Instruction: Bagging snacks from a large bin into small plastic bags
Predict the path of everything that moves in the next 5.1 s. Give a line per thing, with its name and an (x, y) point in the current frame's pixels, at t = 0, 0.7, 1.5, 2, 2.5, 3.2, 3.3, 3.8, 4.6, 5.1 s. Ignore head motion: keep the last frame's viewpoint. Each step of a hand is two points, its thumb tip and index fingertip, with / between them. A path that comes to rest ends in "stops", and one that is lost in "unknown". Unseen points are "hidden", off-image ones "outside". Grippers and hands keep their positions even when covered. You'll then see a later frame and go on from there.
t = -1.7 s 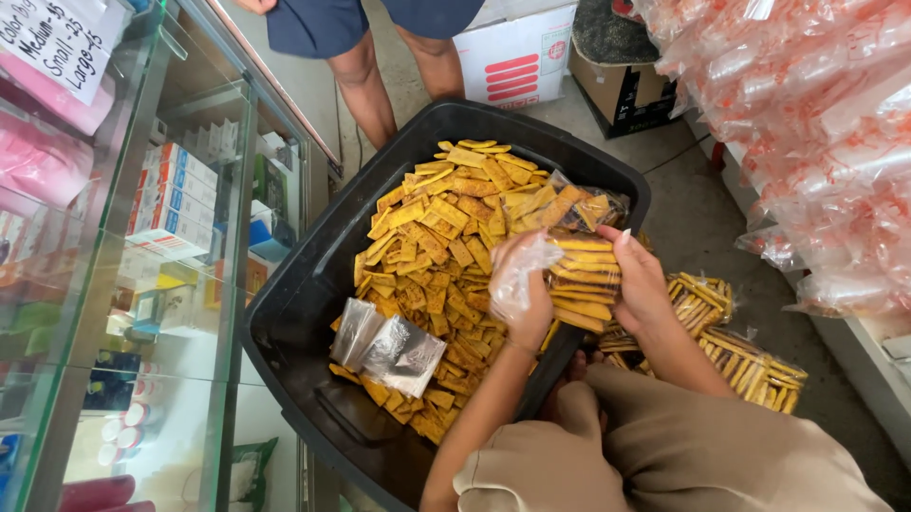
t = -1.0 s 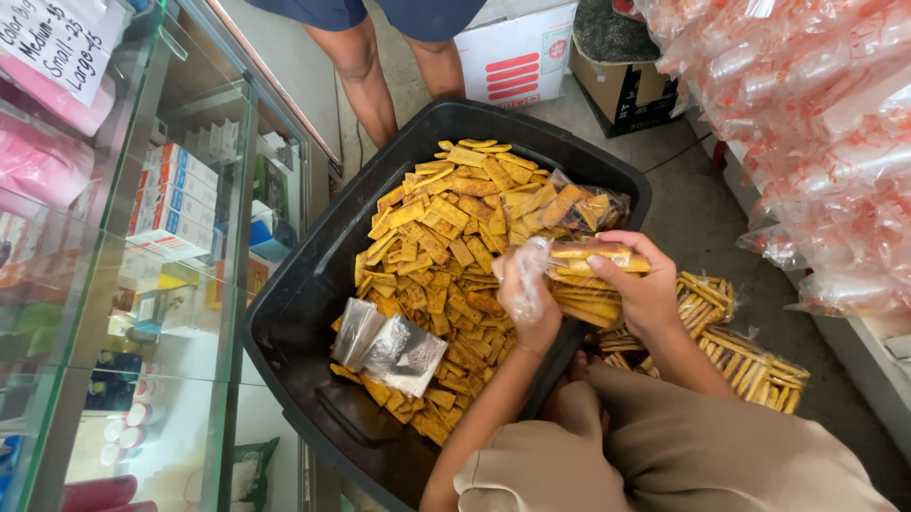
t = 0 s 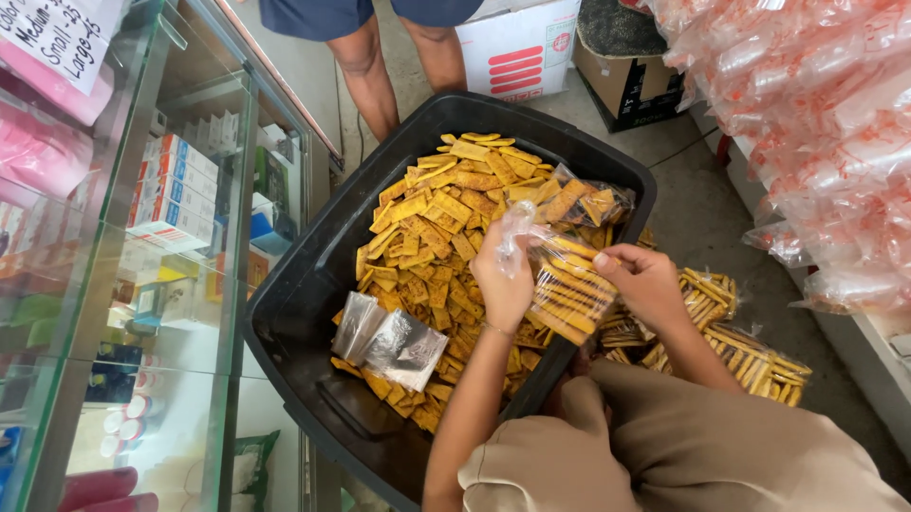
clear plastic bag of yellow crackers: (572, 287) (584, 264) (582, 272) (575, 272) (580, 273) (578, 273) (574, 273) (571, 268) (557, 259) (559, 261)
left hand: (522, 231)/(525, 227) (523, 224)/(533, 212) (503, 235)/(515, 222) (499, 245)/(499, 241) (512, 250)/(516, 246) (506, 251)/(511, 249) (490, 255)/(497, 251) (509, 241)/(513, 216) (509, 239)/(518, 235) (513, 244)/(521, 235)
right hand: (596, 260)/(598, 257) (630, 232)/(587, 250) (646, 240)/(587, 240) (613, 246)/(600, 244) (585, 261)/(596, 236) (582, 267)/(595, 243) (576, 275)/(592, 248) (574, 284)/(590, 249) (601, 257)/(602, 255) (593, 259)/(595, 241)

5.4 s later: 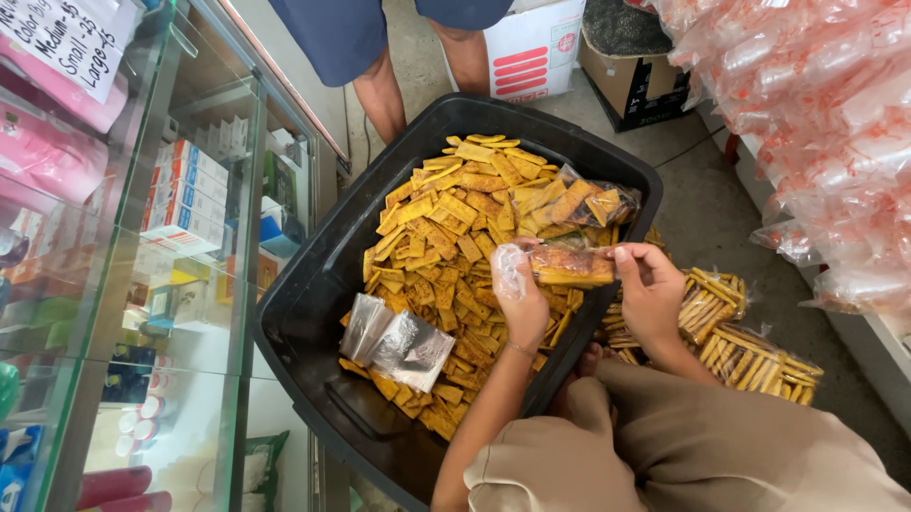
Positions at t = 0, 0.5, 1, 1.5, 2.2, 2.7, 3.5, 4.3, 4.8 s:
clear plastic bag of yellow crackers: (571, 267) (573, 270) (579, 274) (575, 271) (571, 283) (577, 291) (592, 292) (594, 289) (575, 256)
left hand: (523, 252)/(527, 247) (534, 256)/(537, 253) (536, 263)/(538, 258) (527, 252)/(530, 254) (515, 243)/(527, 241) (567, 256)/(569, 248) (602, 306)/(608, 282) (584, 266)/(588, 265) (572, 222)/(558, 221)
right hand: (618, 248)/(612, 250) (608, 254)/(608, 260) (617, 251)/(616, 260) (622, 253)/(621, 264) (573, 289)/(586, 266) (557, 311)/(568, 266) (620, 314)/(607, 267) (623, 253)/(623, 249) (561, 228)/(559, 219)

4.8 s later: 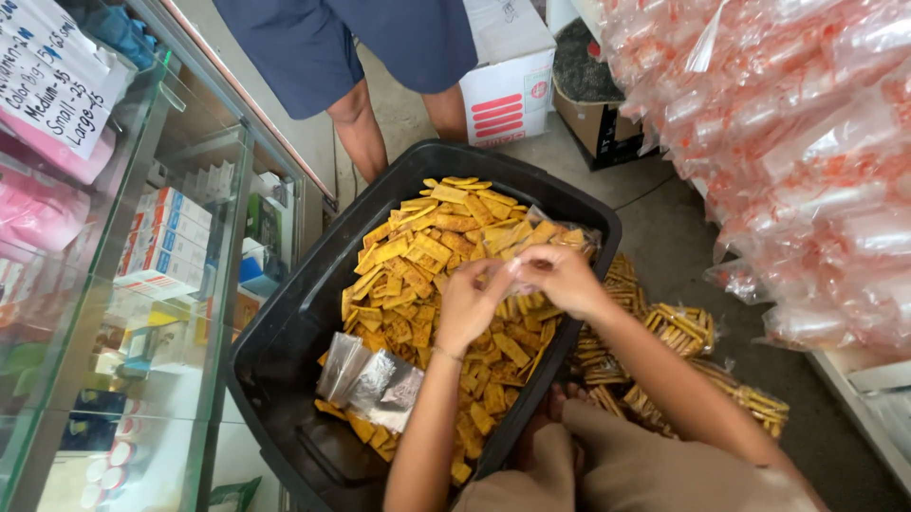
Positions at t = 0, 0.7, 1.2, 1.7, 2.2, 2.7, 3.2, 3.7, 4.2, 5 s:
clear plastic bag of yellow crackers: (527, 299) (502, 310) (519, 306) (529, 321) (535, 311) (536, 310) (538, 308) (537, 309) (535, 304) (540, 277)
handful of yellow crackers: hidden hidden hidden hidden hidden hidden hidden (481, 313) (469, 304) (446, 281)
left hand: (519, 267)/(510, 264) (469, 280)/(477, 280) (518, 299)/(514, 273) (504, 302)/(520, 293) (489, 334)/(476, 346) (471, 302)/(461, 306) (460, 285)/(449, 298) (480, 301)/(477, 311) (463, 289)/(471, 284) (433, 271)/(461, 259)
right hand: (515, 271)/(512, 262) (497, 281)/(495, 251) (525, 296)/(524, 289) (549, 301)/(534, 294) (559, 306)/(546, 289) (561, 306)/(550, 292) (559, 307)/(549, 291) (557, 306)/(549, 298) (555, 302)/(545, 289) (560, 262)/(538, 236)

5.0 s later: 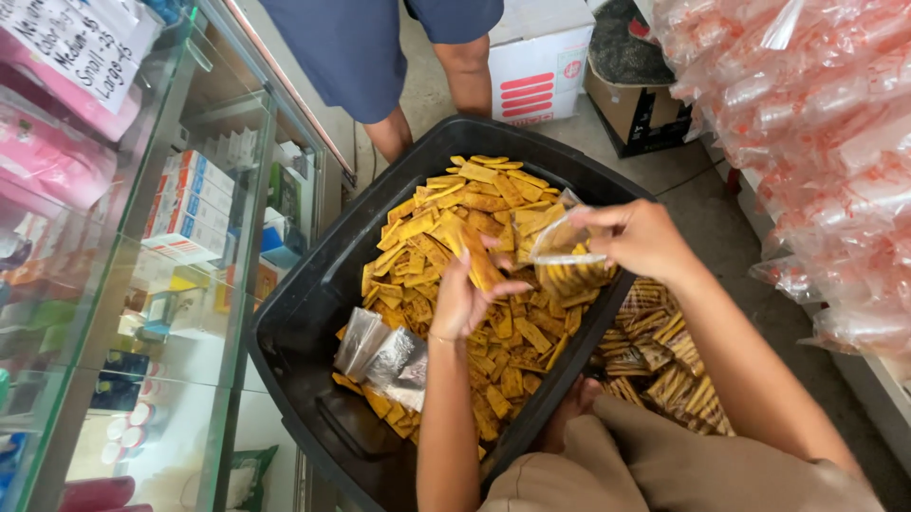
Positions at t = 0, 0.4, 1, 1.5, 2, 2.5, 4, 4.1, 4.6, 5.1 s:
clear plastic bag of yellow crackers: (572, 259) (573, 218) (574, 221) (576, 247) (574, 244) (574, 259) (576, 257) (582, 250) (561, 239) (588, 271)
handful of yellow crackers: (477, 257) (493, 254) (544, 254) (550, 201) (568, 227) hidden hidden hidden hidden hidden
left hand: (464, 246)/(492, 236) (486, 254)/(514, 244) (540, 257)/(574, 244) (570, 216)/(561, 176) (579, 252)/(566, 218) (572, 285)/(560, 253) (417, 188)/(416, 223) (412, 209)/(391, 185) (452, 203)/(448, 215) (593, 312)/(579, 240)
right hand: (595, 245)/(573, 217) (605, 203)/(582, 164) (590, 206)/(571, 173) (581, 243)/(554, 209) (595, 249)/(575, 220) (580, 270)/(562, 232) (592, 231)/(629, 225) (592, 229)/(625, 227) (588, 213)/(602, 215) (601, 236)/(611, 239)

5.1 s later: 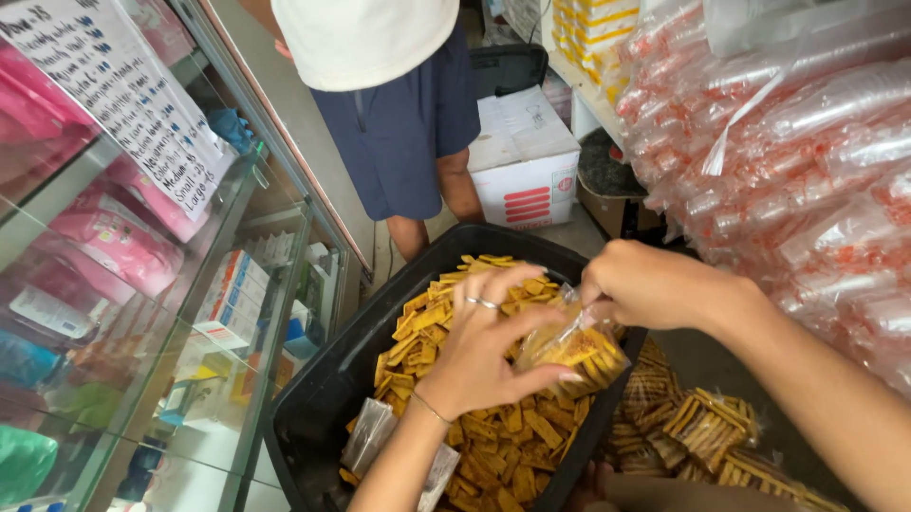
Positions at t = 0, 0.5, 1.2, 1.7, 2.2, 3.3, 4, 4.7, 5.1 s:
clear plastic bag of yellow crackers: (576, 348) (571, 348) (594, 340) (600, 350) (615, 395) (592, 403) (604, 444) (619, 499) (566, 381)
left hand: (579, 378)/(565, 320) (535, 349)/(525, 341) (541, 331)/(534, 347) (598, 305)/(615, 263) (631, 331)/(639, 340) (583, 355)/(587, 343) (606, 481)/(583, 492) (600, 481)/(579, 475) (520, 358)/(513, 353)
right hand: (588, 321)/(597, 324) (600, 323)/(621, 316) (595, 276)/(627, 296) (603, 248)/(639, 280) (611, 286)/(602, 273) (621, 366)/(580, 326) (617, 500)/outside (650, 504)/(661, 488) (547, 363)/(556, 382)

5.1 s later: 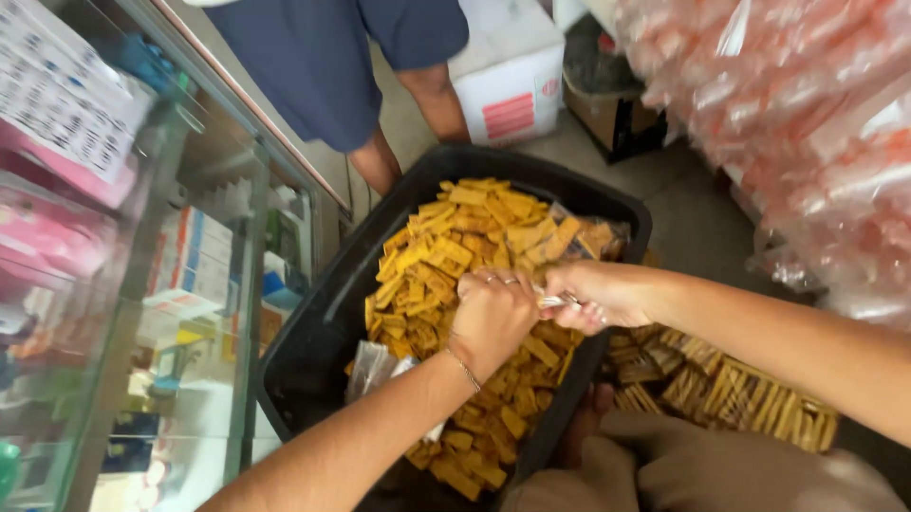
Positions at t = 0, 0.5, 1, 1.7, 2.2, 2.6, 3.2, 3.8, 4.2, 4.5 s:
clear plastic bag of yellow crackers: (558, 313) (528, 379) (542, 318) (565, 345) (544, 278) (549, 291) (572, 319) (587, 373) (577, 388) (560, 336)
left hand: (508, 293)/(500, 288) (500, 361)/(486, 366) (509, 281)/(509, 273) (554, 289)/(542, 291) (562, 232)/(555, 254) (571, 247)/(564, 258) (557, 293)/(593, 278) (589, 345)/(614, 321) (579, 332)/(576, 319) (557, 311)/(557, 308)
right hand: (537, 296)/(548, 314) (515, 350)/(519, 367) (554, 294)/(535, 285) (550, 299)/(542, 291) (547, 257)/(548, 227) (556, 257)/(558, 254) (581, 279)/(568, 276) (587, 315)/(579, 319) (580, 349)/(580, 348) (566, 288)/(556, 272)

